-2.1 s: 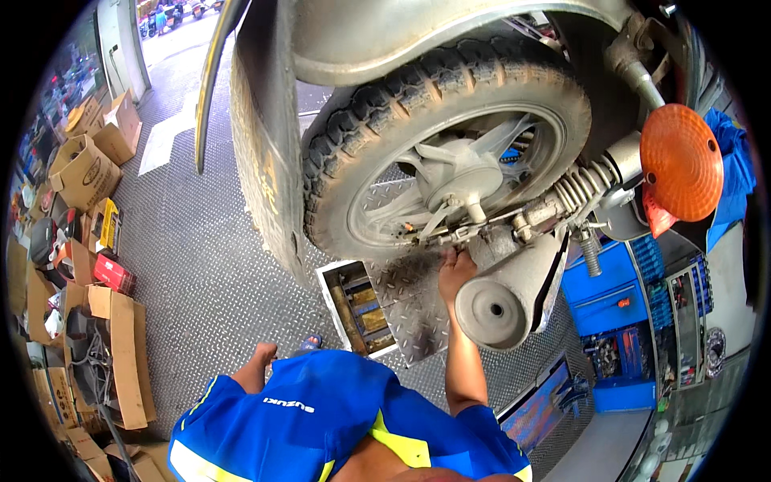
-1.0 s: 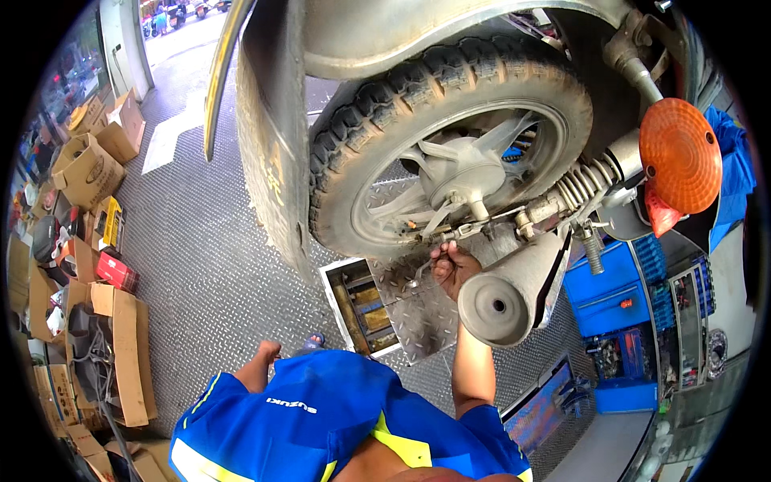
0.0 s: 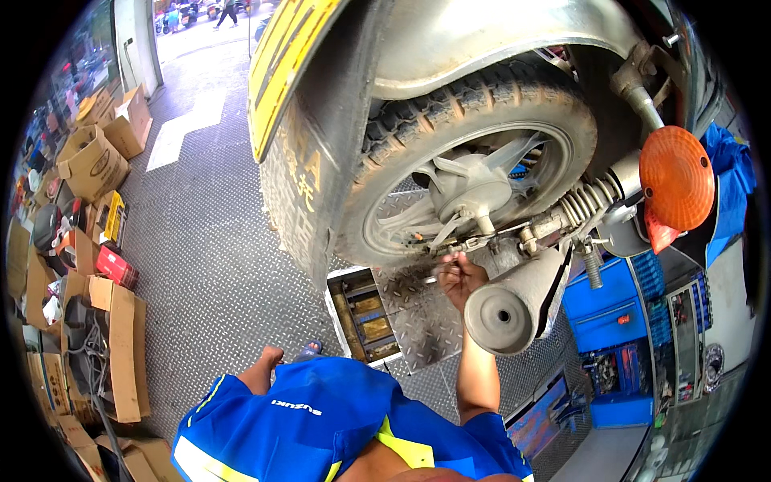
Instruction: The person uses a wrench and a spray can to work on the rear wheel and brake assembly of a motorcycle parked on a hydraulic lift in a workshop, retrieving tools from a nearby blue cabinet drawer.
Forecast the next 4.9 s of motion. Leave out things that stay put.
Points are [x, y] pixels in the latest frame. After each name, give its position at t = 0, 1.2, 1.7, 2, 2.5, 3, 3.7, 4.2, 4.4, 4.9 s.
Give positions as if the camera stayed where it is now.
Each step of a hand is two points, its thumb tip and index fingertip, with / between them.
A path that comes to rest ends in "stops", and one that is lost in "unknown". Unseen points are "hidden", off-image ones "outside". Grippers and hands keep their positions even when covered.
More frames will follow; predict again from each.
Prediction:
small combination wrench: [441, 276] hidden [438, 305] stops
left hand: [274, 365]/[275, 361] [281, 354]/[279, 356] [283, 361]/[279, 360] [279, 360]/[280, 358] [282, 363]/[283, 362] stops
right hand: [462, 250]/[455, 254] [466, 260]/[468, 259] [449, 266]/[452, 272] [475, 248]/[463, 254] [467, 247]/[464, 254] [473, 241]/[462, 250] [471, 240]/[464, 246] [468, 242]/[465, 248] stops

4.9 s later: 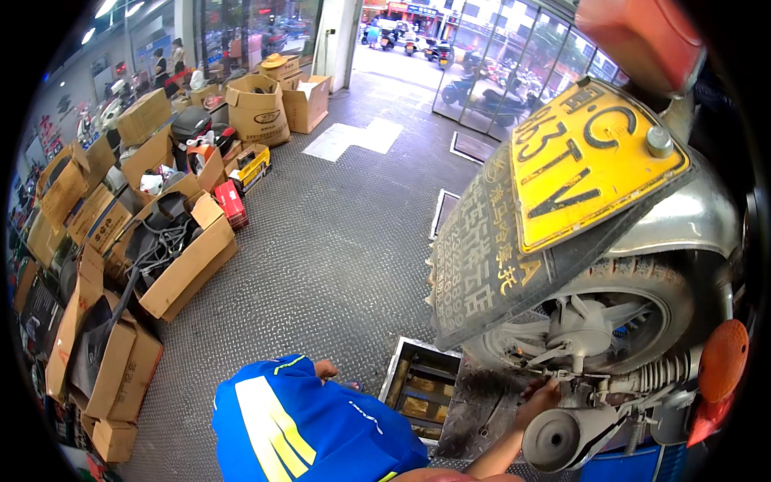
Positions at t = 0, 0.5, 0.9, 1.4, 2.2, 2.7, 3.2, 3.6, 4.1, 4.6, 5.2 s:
small combination wrench: [492, 413] [492, 413] [492, 413] [492, 413] [492, 413] [492, 413] [497, 405] [493, 408] [508, 395] [515, 375] [519, 375]
left hand: [331, 377]/[329, 382] [327, 374]/[326, 372] [317, 375]/[318, 372] [321, 374]/[320, 372] [321, 375]/[319, 373] [321, 377]/[320, 373] [324, 375]/[324, 370] [331, 369]/[330, 367] [322, 333]/[323, 333] [336, 319]/[329, 320] [334, 324]/[332, 323]
right hand: [552, 378]/[544, 382] [546, 384]/[546, 389] [509, 393]/[510, 399] [539, 382]/[544, 386] [540, 381]/[554, 385] [558, 387]/[559, 388] [492, 409]/[506, 409] [489, 421]/[499, 415] [529, 399]/[523, 394] [537, 391]/[529, 382] [539, 391]/[528, 383]

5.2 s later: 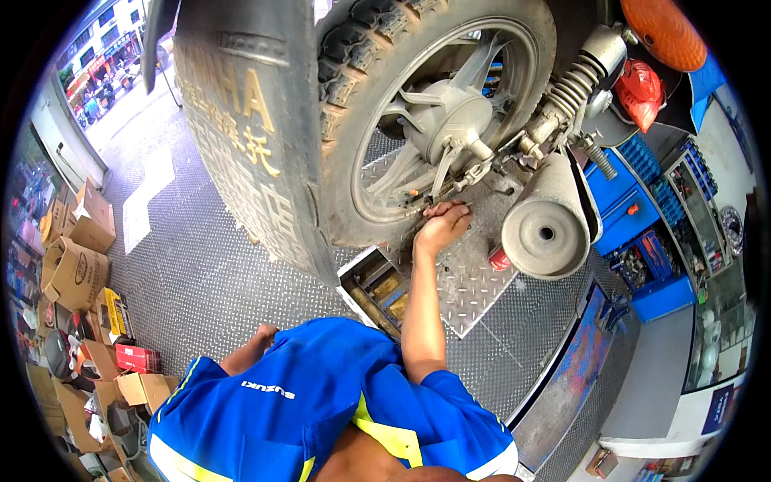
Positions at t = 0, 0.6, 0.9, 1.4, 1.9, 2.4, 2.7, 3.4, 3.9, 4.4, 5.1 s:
small combination wrench: [436, 211] [473, 226] [467, 238] [469, 239] hidden hidden hidden hidden hidden hidden hidden
blue and red tool drawer: hidden hidden hidden hidden hidden [578, 144] [578, 144] [578, 144] [575, 138] [571, 133] [561, 137]
left hand: [279, 338]/[278, 338] [280, 340]/[281, 344] [295, 326]/[291, 333] [304, 349]/[293, 357] [336, 354]/[325, 360] [421, 352]/[409, 354] [484, 315]/[474, 318] [584, 222]/[578, 217] [605, 171]/[603, 164] [575, 198]/[569, 198] [605, 209]/[606, 216]
right hand: [469, 204]/[451, 208] [467, 235]/[473, 237] [467, 248]/[480, 240] [461, 279]/[462, 277] [564, 297]/[533, 291] [589, 309]/[579, 309] [580, 353]/[580, 359] [633, 210]/[628, 213] [619, 98]/[611, 98] [580, 157]/[581, 157] [570, 154]/[571, 152]

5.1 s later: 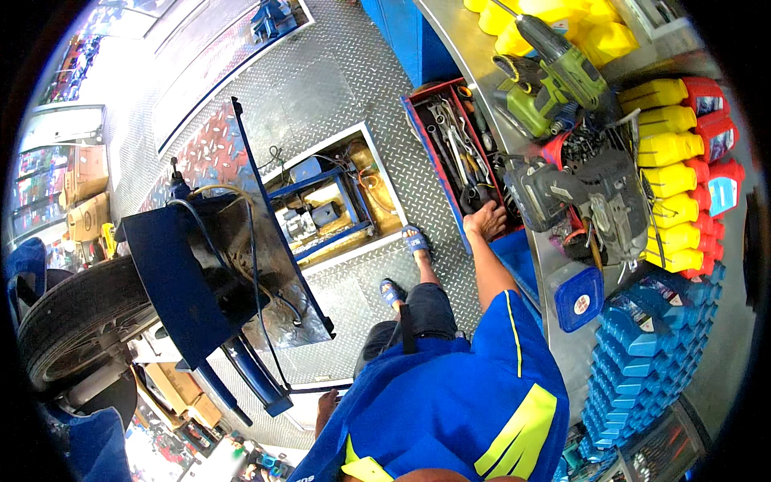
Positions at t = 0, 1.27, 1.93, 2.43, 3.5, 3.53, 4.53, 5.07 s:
long offset ring wrench: hidden [470, 147] [430, 180] [336, 356] [187, 426] [185, 424] [116, 354] [104, 355]
left hand: [334, 389]/[336, 392] [332, 391]/[334, 393] [333, 382]/[338, 383] [349, 411]/[354, 410] [194, 432]/[199, 432] [192, 431]/[197, 431] [135, 346]/[135, 346] [126, 303]/[127, 303]
right hand: [478, 213]/[488, 208] [476, 155]/[479, 155] [427, 191]/[426, 190] [319, 350]/[323, 351] [184, 424]/[187, 421] [183, 423]/[185, 420] [115, 355]/[117, 353] [106, 353]/[106, 350]

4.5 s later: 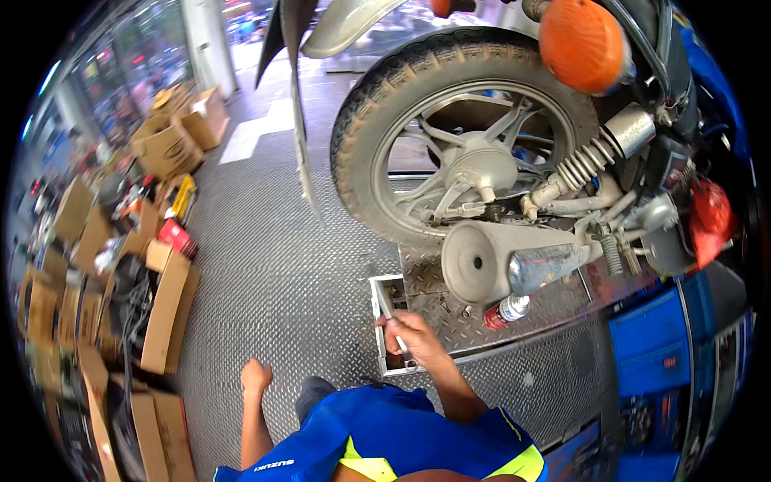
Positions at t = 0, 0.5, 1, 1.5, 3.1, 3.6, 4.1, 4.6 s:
long offset ring wrench: [392, 321] [494, 268] [480, 254] [482, 267] [495, 264] [488, 274] [444, 272] [490, 258]
left hand: [268, 365]/[257, 367] [250, 285]/[249, 288] [240, 294]/[239, 299] [268, 271]/[267, 276] [311, 246]/[313, 244] [373, 218]/[373, 216] [272, 286]/[272, 284] [302, 283]/[299, 287]
right hand: [389, 323]/[378, 325] [468, 277]/[474, 272] [458, 257]/[485, 260] [465, 262]/[493, 265] [498, 267]/[494, 275] [456, 276]/[481, 283] [437, 258]/[466, 267] [480, 261]/[495, 269]

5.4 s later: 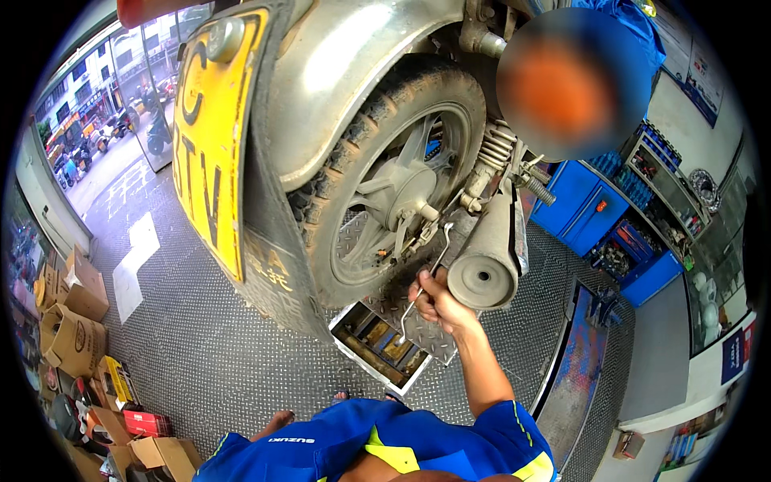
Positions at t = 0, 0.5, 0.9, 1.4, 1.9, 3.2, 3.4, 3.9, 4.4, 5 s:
long offset ring wrench: [425, 283] [431, 277] [447, 258] [441, 264] [454, 252] [450, 282] [438, 284] hidden hidden [416, 307]
left hand: [293, 410]/[296, 414] [294, 399]/[296, 402] [298, 392]/[297, 394] [294, 376]/[297, 378] [294, 396]/[294, 400] [329, 311]/[318, 293] [328, 311]/[317, 293] [331, 315]/[318, 296] [420, 285]/[409, 254] [446, 231]/[425, 213]
right hand: [424, 273]/[419, 285] [443, 264]/[429, 266] [440, 265]/[444, 259] [425, 282]/[432, 273] [451, 255]/[458, 246] [431, 288]/[432, 278] [422, 280]/[421, 271] [445, 268]/[455, 254] [447, 259]/[436, 257] [441, 251]/[428, 259]

